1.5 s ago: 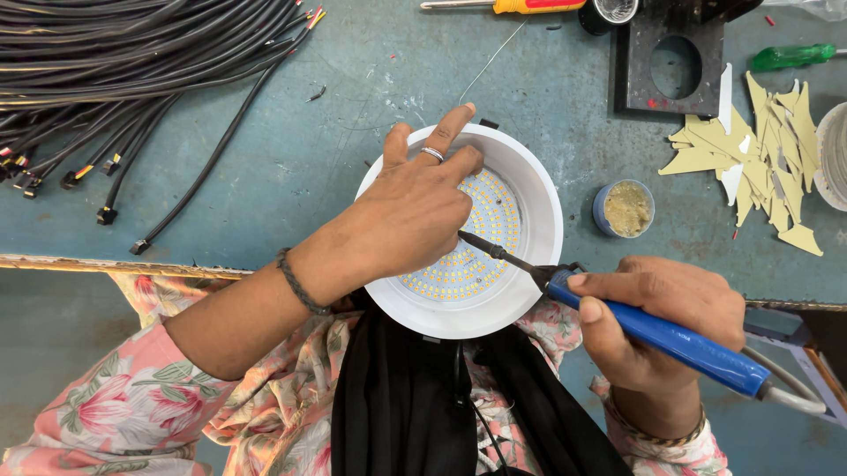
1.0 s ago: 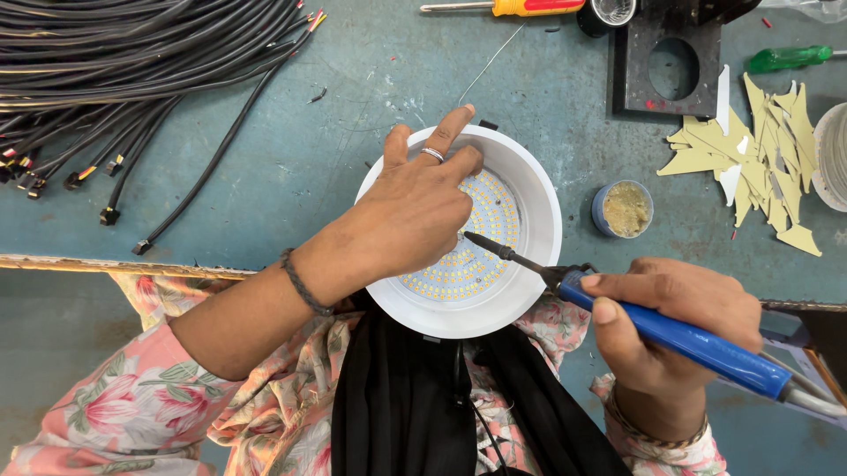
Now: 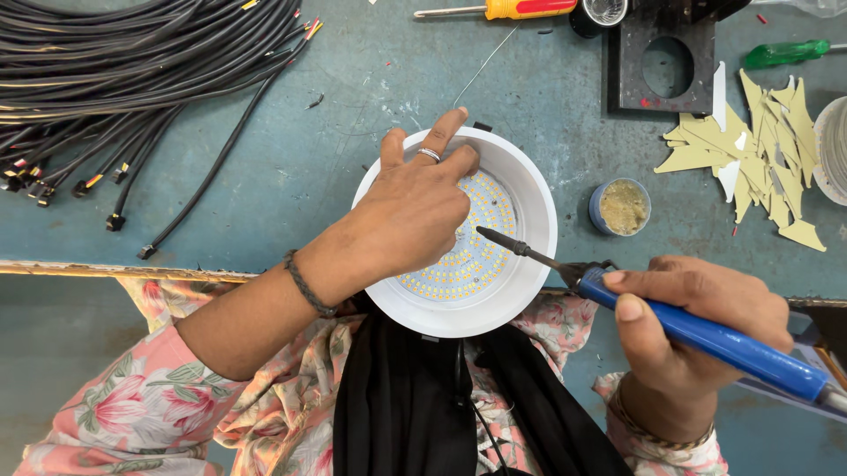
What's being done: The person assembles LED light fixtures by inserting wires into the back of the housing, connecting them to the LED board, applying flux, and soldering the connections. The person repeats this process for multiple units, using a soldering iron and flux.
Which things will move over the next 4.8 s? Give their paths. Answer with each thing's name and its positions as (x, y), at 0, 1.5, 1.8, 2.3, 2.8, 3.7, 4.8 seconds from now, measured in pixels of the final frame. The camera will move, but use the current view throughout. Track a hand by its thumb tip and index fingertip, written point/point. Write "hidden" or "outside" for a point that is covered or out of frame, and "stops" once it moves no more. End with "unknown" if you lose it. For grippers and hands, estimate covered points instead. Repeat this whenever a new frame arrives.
blue soldering iron: (655, 315) (545, 222) (542, 222) (543, 223) (545, 221) (545, 226) (749, 226)
small blue flux tub: (619, 208) (619, 208) (619, 208) (619, 208) (619, 208) (619, 208) (631, 223)
left hand: (431, 228)/(437, 220) (418, 210)/(429, 211) (408, 226)/(425, 221) (415, 236)/(422, 228) (409, 231)/(427, 230) (430, 231)/(430, 224) (435, 229)/(433, 227)
right hand: (621, 284)/(627, 272) (496, 271)/(531, 253) (495, 269)/(529, 246) (491, 273)/(528, 251) (496, 270)/(531, 250) (496, 275)/(531, 255) (592, 241)/(727, 221)

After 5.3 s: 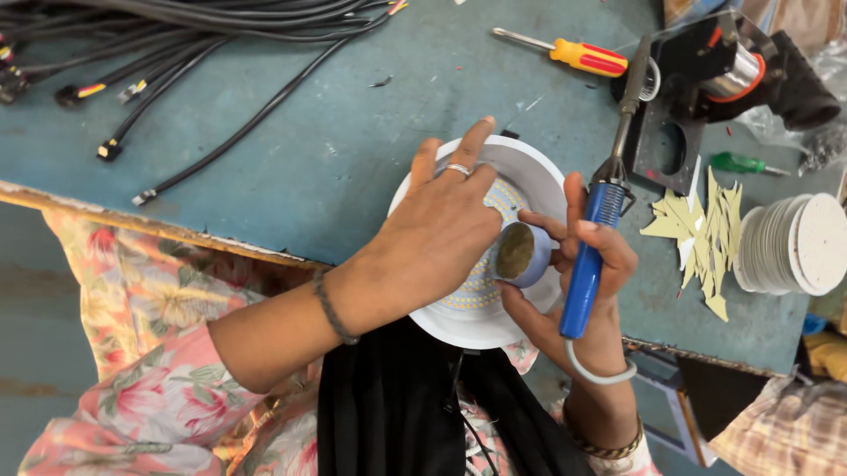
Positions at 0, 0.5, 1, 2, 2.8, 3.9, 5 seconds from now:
blue soldering iron: (605, 205) (606, 204) (596, 207) (664, 226) (702, 283) (702, 346) (625, 315)
small blue flux tub: (521, 253) (520, 252) (513, 255) (555, 264) (610, 271) stops
left hand: (469, 231)/(468, 231) (480, 234)/(477, 235) (473, 234)/(475, 230) (463, 233)/(464, 234) (445, 230)/(448, 229) (444, 228)/(447, 225) (447, 227)/(457, 226)
right hand: (497, 286)/(580, 233) (499, 283)/(575, 232) (492, 285)/(570, 235) (531, 300)/(634, 254) (579, 280)/(674, 288) (691, 390)/(764, 384) (621, 307)/(680, 308)

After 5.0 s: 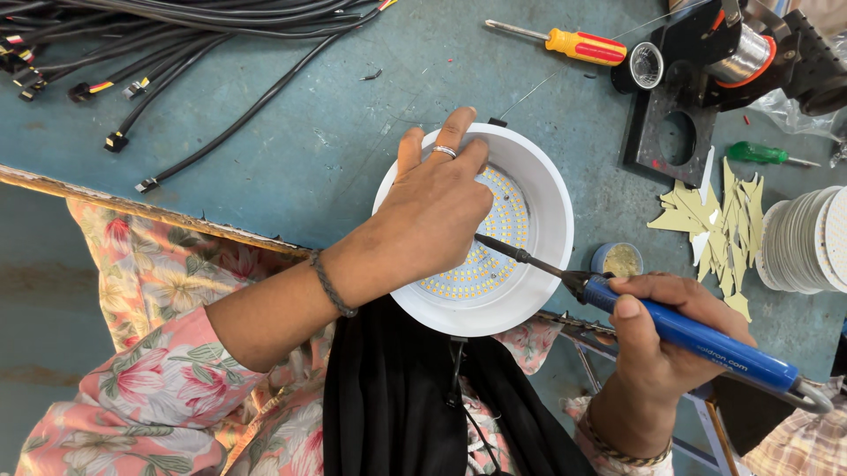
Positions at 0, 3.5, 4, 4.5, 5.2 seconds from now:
blue soldering iron: (629, 308) (683, 339) (695, 349) (671, 327) (665, 314)
yellow and red screwdriver: (566, 44) (566, 44) (566, 44) (566, 44) (540, 39)
right hand: (624, 300)/(687, 301) (699, 402)/(678, 368) (717, 414)/(701, 388) (699, 370)/(688, 351) (688, 334)/(678, 323)

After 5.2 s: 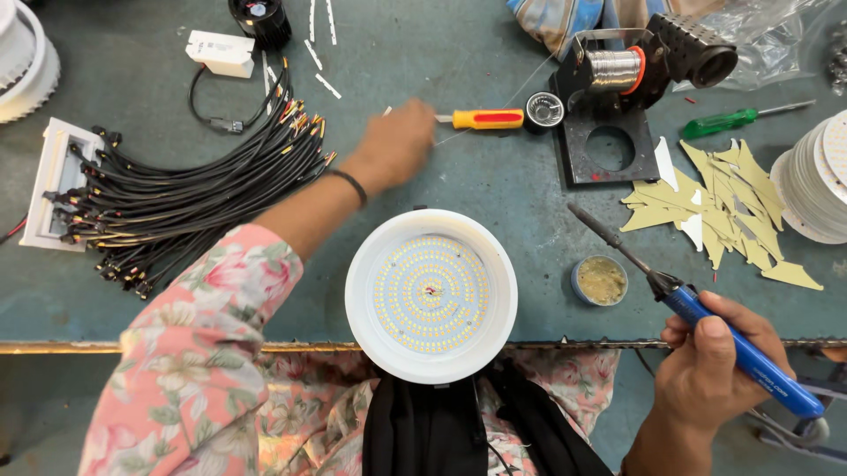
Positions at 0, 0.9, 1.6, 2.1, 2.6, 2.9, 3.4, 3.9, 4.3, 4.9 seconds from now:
blue soldering iron: (688, 307) (685, 307) (726, 331) (627, 300) (638, 338) (689, 322) (710, 304) (698, 316) stops
yellow and red screwdriver: (471, 119) (505, 120) stops
thin silver solder wire: (450, 138) (446, 143) (549, 198) (553, 209) (531, 228) (538, 241) (480, 281) (481, 240) (482, 235) (491, 231)
left hand: (426, 148)/(421, 137) (431, 185)/(431, 171) (547, 236)/(534, 222) (567, 301)/(540, 297) (558, 349)/(546, 344) (558, 344)/(554, 334) (479, 298)/(471, 291) (516, 316)/(506, 312) (521, 314)/(512, 308) (522, 310)/(515, 305)
right hand: (717, 321)/(710, 312) (708, 322)/(704, 316) (763, 361)/(754, 338) (579, 335)/(623, 326) (589, 360)/(632, 364) (641, 342)/(683, 348) (763, 337)/(724, 303) (736, 315)/(712, 303) stops

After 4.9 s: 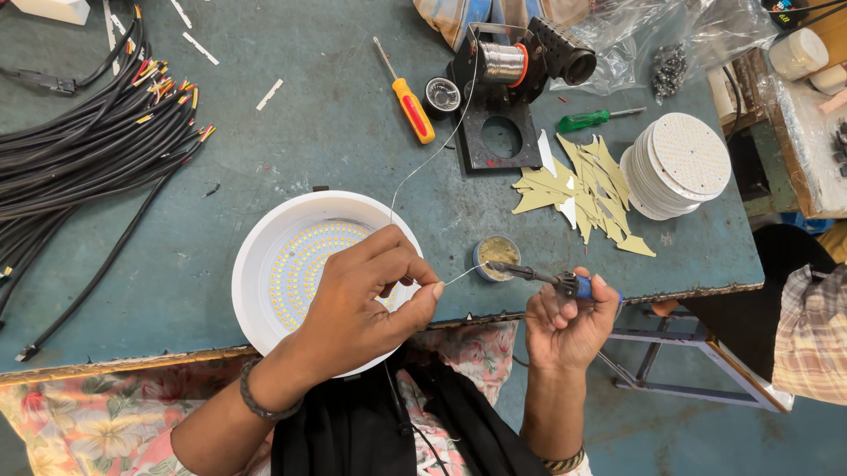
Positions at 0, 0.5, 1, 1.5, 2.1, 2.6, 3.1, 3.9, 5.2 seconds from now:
blue soldering iron: (573, 286) (603, 297) (521, 314) (505, 303) (510, 296) (505, 290) (509, 285) (545, 288) (555, 302)
thin silver solder wire: (393, 212) (348, 91) (286, 145) stops
left hand: (426, 290)/(419, 286) (302, 156)/(311, 128) (341, 274)/(343, 261) (338, 275)/(337, 271) (339, 279)/(342, 271) (334, 280)/(343, 274) (338, 267)/(346, 264) (336, 276)/(334, 268) (331, 294)/(335, 296)
right hand: (600, 281)/(584, 274) (639, 301)/(611, 292) (508, 301)/(531, 293) (486, 292)/(506, 283) (487, 284)/(504, 279) (482, 278)/(496, 276) (493, 270)/(508, 262) (551, 276)/(588, 258) (574, 299)/(609, 284)

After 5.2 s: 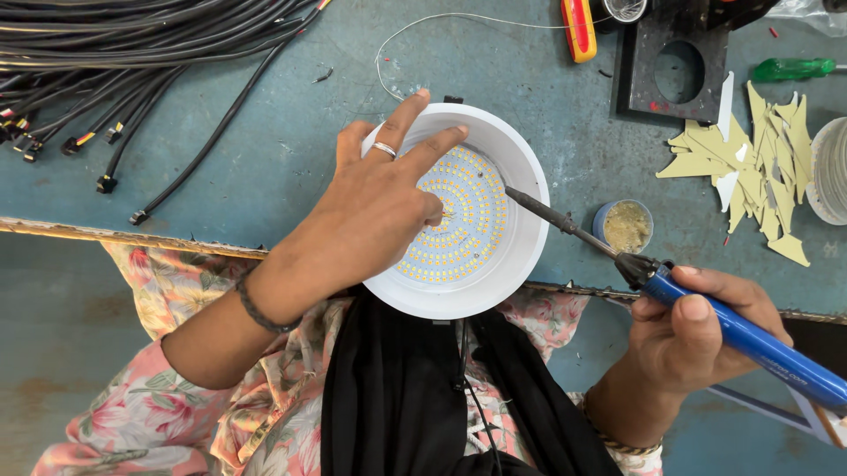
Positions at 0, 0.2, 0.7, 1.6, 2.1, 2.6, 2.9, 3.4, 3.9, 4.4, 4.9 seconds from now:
blue soldering iron: (672, 294) (673, 298) (675, 303) (691, 300) (703, 261) (724, 243) (663, 218) (585, 178) (580, 178) (583, 180) (785, 224)
small blue flux tub: (623, 226) (623, 226) (623, 226) (623, 226) (623, 226) (631, 236) (546, 246) (485, 225) (479, 226) (482, 224) (631, 223)
left hand: (425, 224)/(428, 227) (426, 216)/(429, 223) (432, 218)/(434, 218) (432, 213)/(423, 215) (424, 222)/(418, 216) (434, 231)/(433, 220) (436, 216)/(442, 213) (446, 216)/(449, 204) (446, 215)/(449, 203) (442, 218)/(449, 205) (435, 211)/(438, 209)
right hand: (704, 298)/(753, 291) (705, 301)/(749, 292) (705, 306)/(753, 306) (727, 311)/(762, 304) (603, 282)/(678, 266) (585, 254)/(702, 237) (525, 289)/(634, 243) (490, 267)/(552, 202) (485, 270)/(550, 202) (487, 266)/(553, 202) (602, 259)/(752, 252)

